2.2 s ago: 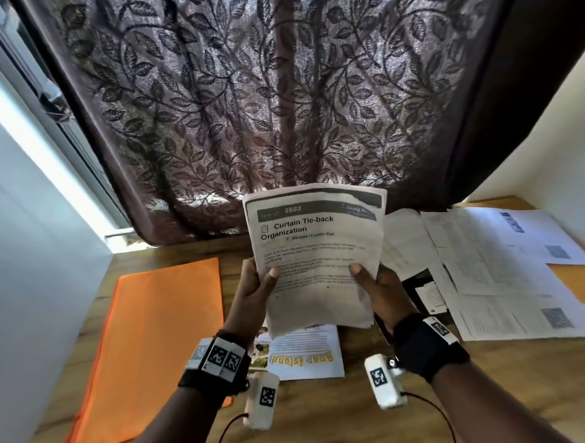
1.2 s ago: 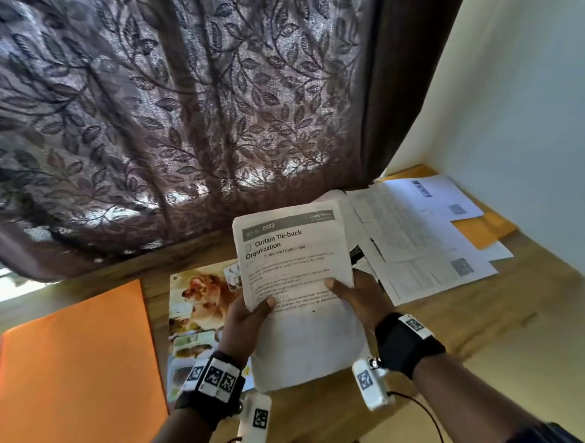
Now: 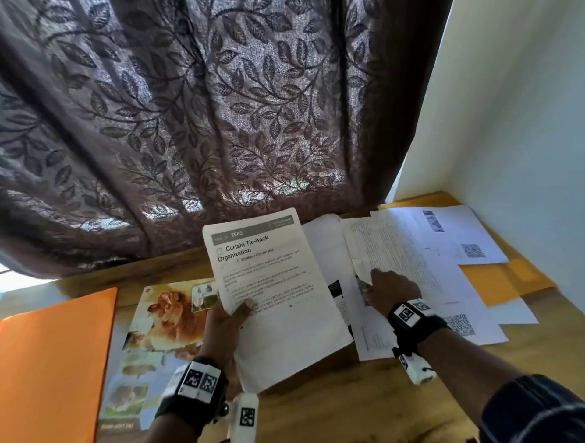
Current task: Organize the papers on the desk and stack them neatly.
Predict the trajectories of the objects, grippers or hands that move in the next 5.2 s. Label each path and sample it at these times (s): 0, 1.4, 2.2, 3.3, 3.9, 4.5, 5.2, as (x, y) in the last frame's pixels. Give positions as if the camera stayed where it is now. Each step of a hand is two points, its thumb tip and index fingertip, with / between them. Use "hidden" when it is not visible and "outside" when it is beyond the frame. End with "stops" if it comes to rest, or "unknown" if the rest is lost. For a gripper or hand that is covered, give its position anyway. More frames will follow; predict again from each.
stack of printed papers: (274, 297) (275, 309) (280, 309) (240, 307) (287, 302) (301, 279) (286, 286)
sheet with dense text table: (391, 258) (366, 311) (373, 307) (292, 297) (289, 301) hidden hidden
left hand: (252, 303)/(251, 287) (251, 313)/(253, 301) (256, 314)/(257, 303) (245, 296)/(252, 293) (248, 302)/(254, 292) (284, 309)/(276, 291) (261, 295)/(258, 287)
right hand: (369, 285)/(377, 283) (381, 282)/(398, 283) (387, 278)/(393, 272) (326, 269)/(330, 267) (310, 282)/(306, 272) (322, 293)/(319, 279) (326, 299)/(324, 288)

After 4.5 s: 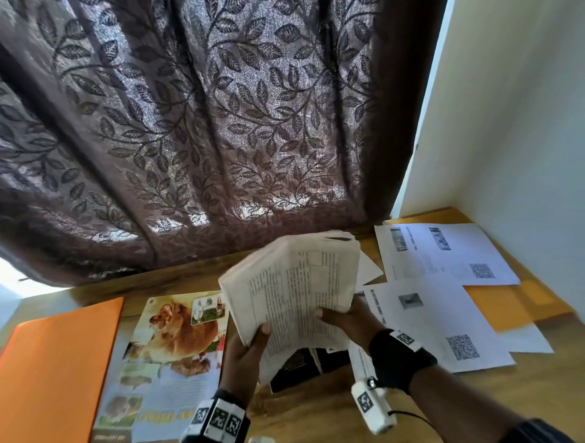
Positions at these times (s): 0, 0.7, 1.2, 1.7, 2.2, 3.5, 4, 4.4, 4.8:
stack of printed papers: (292, 297) (279, 304) (262, 356) (232, 363) (186, 397) (205, 365) (186, 369) (194, 348) (218, 324)
sheet with dark stripe and yellow table: (367, 269) (367, 269) (367, 269) (367, 269) (284, 288) (205, 359) (82, 394) (81, 371) hidden
left hand: (271, 327)/(268, 308) (252, 312)/(252, 303) (228, 365)/(231, 356) (200, 375)/(202, 367) (149, 421)/(155, 417) (173, 377)/(180, 378) (165, 359)/(173, 359) (156, 362)/(164, 359) (181, 340)/(185, 324)
right hand: (315, 312)/(313, 298) (319, 318)/(318, 307) (312, 362)/(305, 347) (298, 346)/(296, 348) (288, 319)/(277, 288) (214, 311)/(215, 305) (154, 289)/(153, 287) (193, 260)/(201, 235) (248, 290)/(244, 282)

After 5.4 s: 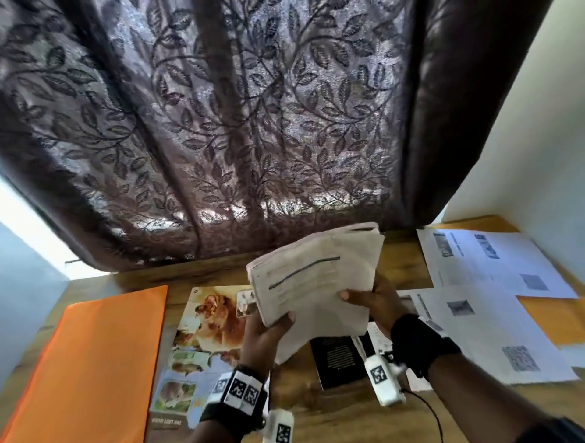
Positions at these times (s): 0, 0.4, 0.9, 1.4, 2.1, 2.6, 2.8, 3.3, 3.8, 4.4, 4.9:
stack of printed papers: (315, 285) (309, 291) (324, 290) (299, 311) (296, 348) (280, 348) (275, 347) (284, 343) (288, 324) (300, 314) (317, 322)
sheet with photos and QR code: (484, 331) (484, 331) (484, 331) (484, 331) (477, 337) (453, 362) (440, 365) (438, 373) (437, 361) (395, 295) (329, 315)
left hand: (295, 314)/(291, 294) (293, 324)/(294, 302) (317, 321)/(313, 305) (299, 342)/(296, 331) (291, 379)/(286, 366) (273, 375)/(271, 367) (269, 374)/(264, 366) (277, 367)/(269, 358) (282, 348)/(274, 337) (290, 333)/(287, 325) (298, 322)/(299, 319)
right hand: (339, 297)/(342, 273) (337, 306)/(338, 282) (362, 293)/(359, 287) (421, 334)/(413, 329) (411, 365)/(394, 336) (371, 340)/(365, 328) (402, 325)/(400, 315) (411, 347)/(408, 289) (412, 334)/(409, 300) (410, 253)/(404, 250) (341, 274)/(344, 272)

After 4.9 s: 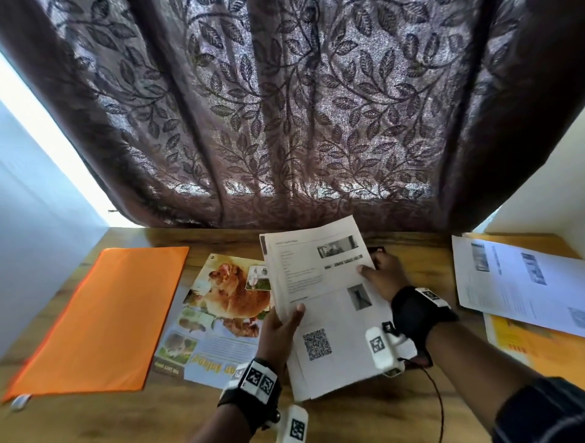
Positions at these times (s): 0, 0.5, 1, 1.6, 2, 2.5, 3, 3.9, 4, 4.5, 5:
stack of printed papers: (320, 311) (357, 288) (395, 278) (392, 280) (385, 279) (394, 303) (374, 300) (363, 295) (355, 296) (323, 327) (321, 325)
sheet with photos and QR code: (334, 306) (363, 291) hidden hidden hidden hidden hidden hidden hidden hidden hidden
sheet with two wide photos and QR code: (523, 283) (523, 283) (523, 283) (523, 283) (523, 283) (523, 283) (538, 287) (537, 291) (534, 304) (405, 342) (398, 344)
left hand: (300, 307)/(303, 304) (325, 296)/(331, 288) (366, 285)/(363, 264) (377, 304)/(372, 282) (373, 302)/(370, 289) (371, 322)/(368, 309) (357, 320)/(354, 309) (355, 319)/(348, 311) (348, 320)/(339, 306) (313, 342)/(309, 332) (311, 341)/(303, 325)
right hand: (356, 268)/(359, 266) (394, 270)/(389, 258) (428, 282)/(425, 259) (419, 299)/(418, 280) (423, 302)/(426, 294) (434, 328)/(436, 308) (482, 314)/(480, 303) (495, 297)/(494, 294) (475, 297)/(480, 296) (370, 287)/(382, 307) (404, 321)/(420, 291)

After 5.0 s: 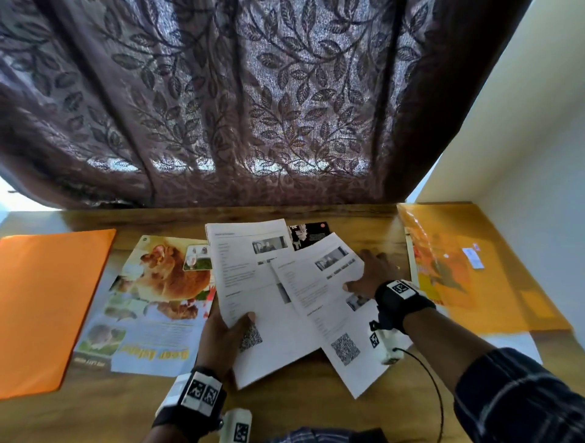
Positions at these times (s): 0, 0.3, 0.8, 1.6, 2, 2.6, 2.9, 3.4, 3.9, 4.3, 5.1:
stack of printed papers: (261, 300) (259, 298) (250, 299) (293, 284) (292, 241) (309, 247) (315, 255) (321, 248) (304, 241) (234, 278) (212, 293)
sheet with two wide photos and QR code: (340, 311) (340, 310) (323, 290) (290, 284) hidden hidden hidden hidden hidden hidden hidden
left hand: (251, 316)/(244, 301) (253, 313)/(244, 296) (245, 303)/(247, 294) (264, 302)/(268, 297) (263, 251)/(261, 233) (279, 269)/(280, 247) (286, 285)/(281, 265) (287, 285)/(289, 267) (277, 291)/(263, 265) (195, 326)/(181, 308) (130, 327)/(106, 302)
right hand: (342, 288)/(358, 259) (356, 284)/(364, 273) (346, 250)/(347, 253) (321, 259)/(318, 252) (331, 238)/(329, 226) (329, 254)/(332, 237) (331, 275)/(332, 256) (342, 263)/(339, 252) (345, 271)/(339, 265) (274, 298)/(269, 293) (207, 312)/(223, 304)

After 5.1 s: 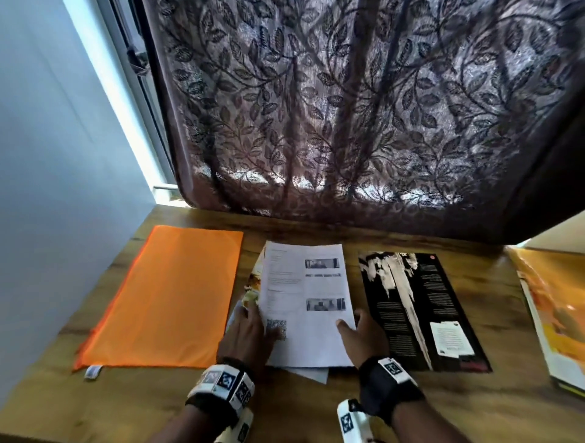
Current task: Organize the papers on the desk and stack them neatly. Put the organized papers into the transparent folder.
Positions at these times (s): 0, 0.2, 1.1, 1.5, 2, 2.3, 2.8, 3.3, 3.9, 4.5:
stack of printed papers: (306, 303) (308, 304) (275, 281) stops
transparent orange folder: (556, 297) (556, 297) (556, 297) (556, 297) (569, 328) (564, 327) (558, 341) (476, 330) (371, 360) (313, 263)
left hand: (278, 323)/(253, 297) (286, 315)/(263, 281) (542, 355)/(526, 327) outside/(572, 326) outside/(567, 305) outside/(573, 317) outside (497, 297)/(488, 284) (388, 306)/(397, 298) (252, 268)/(199, 229)
right hand: (339, 322)/(349, 316) (350, 320)/(365, 309) outside outside outside outside outside outside (410, 312)/(397, 279) (368, 232)/(379, 228)

